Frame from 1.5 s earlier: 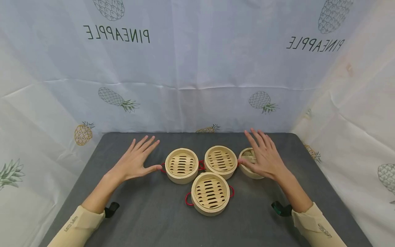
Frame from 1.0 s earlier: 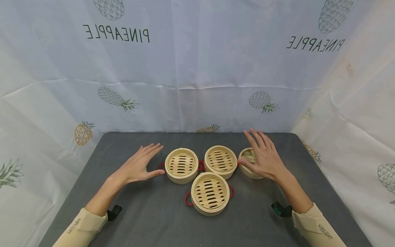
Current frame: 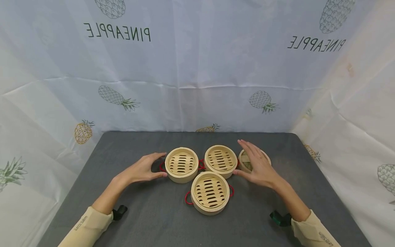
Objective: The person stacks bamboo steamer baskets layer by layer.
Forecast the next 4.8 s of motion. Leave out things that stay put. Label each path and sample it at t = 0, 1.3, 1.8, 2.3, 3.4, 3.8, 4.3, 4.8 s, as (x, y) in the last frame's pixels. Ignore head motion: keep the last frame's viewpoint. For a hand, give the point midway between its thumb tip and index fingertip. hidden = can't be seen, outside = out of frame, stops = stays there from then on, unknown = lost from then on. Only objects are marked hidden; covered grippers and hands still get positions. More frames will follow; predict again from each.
right hand: (237, 158) (228, 178) (225, 185) (223, 192) (214, 196) (211, 197) (209, 197) (208, 196)

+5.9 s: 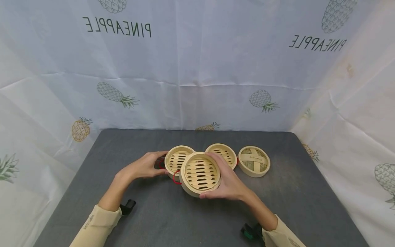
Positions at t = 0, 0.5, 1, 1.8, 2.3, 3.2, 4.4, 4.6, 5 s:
bamboo steamer basket with red handles: (201, 174) (200, 168) (198, 163) (191, 157) (187, 155) (185, 154) (183, 155) stops
right hand: (201, 175) (200, 169) (199, 164) (192, 157) (188, 157) (185, 154) (183, 155) stops

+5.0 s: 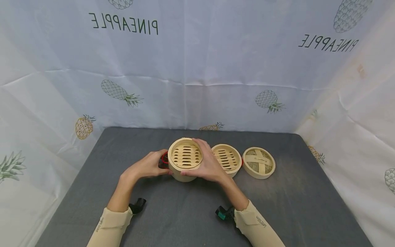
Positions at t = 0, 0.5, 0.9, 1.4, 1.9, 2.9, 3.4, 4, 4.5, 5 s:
right hand: (186, 156) (185, 155) (185, 155) (186, 155) (190, 153) (216, 152) (222, 157) stops

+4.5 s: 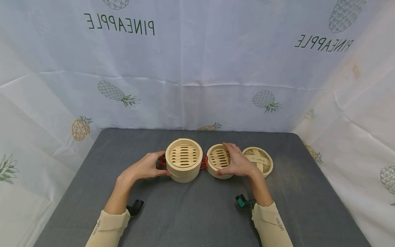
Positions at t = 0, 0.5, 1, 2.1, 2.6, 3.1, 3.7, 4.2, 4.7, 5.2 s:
bamboo steamer basket with red handles: (221, 160) (222, 159) (222, 159) (228, 158) (231, 157) (233, 153) (231, 149) (227, 146) (224, 146) (221, 146)
right hand: (220, 158) (219, 157) (220, 158) (226, 157) (230, 156) (233, 152) (231, 148) (228, 146) (225, 145) (222, 144)

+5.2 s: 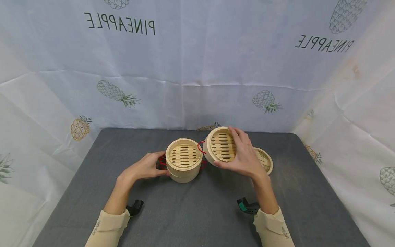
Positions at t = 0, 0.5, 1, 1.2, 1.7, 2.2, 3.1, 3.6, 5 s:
bamboo steamer basket with red handles: (221, 146) (217, 145) (213, 145) (210, 145) (204, 145) (197, 145) (188, 146) (185, 147) (183, 147)
right hand: (222, 144) (218, 144) (214, 143) (211, 143) (205, 142) (197, 143) (187, 144) (185, 145) (181, 145)

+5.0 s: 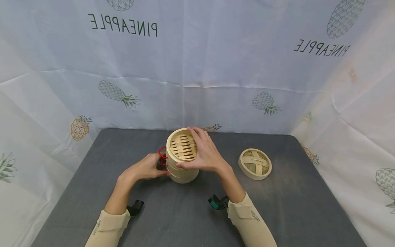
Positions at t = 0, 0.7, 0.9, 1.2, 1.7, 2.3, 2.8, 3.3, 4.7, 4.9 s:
right hand: (182, 146) (180, 146) (180, 146) (179, 146) (178, 146) (179, 146) (179, 146) (180, 147) (209, 144) (214, 144)

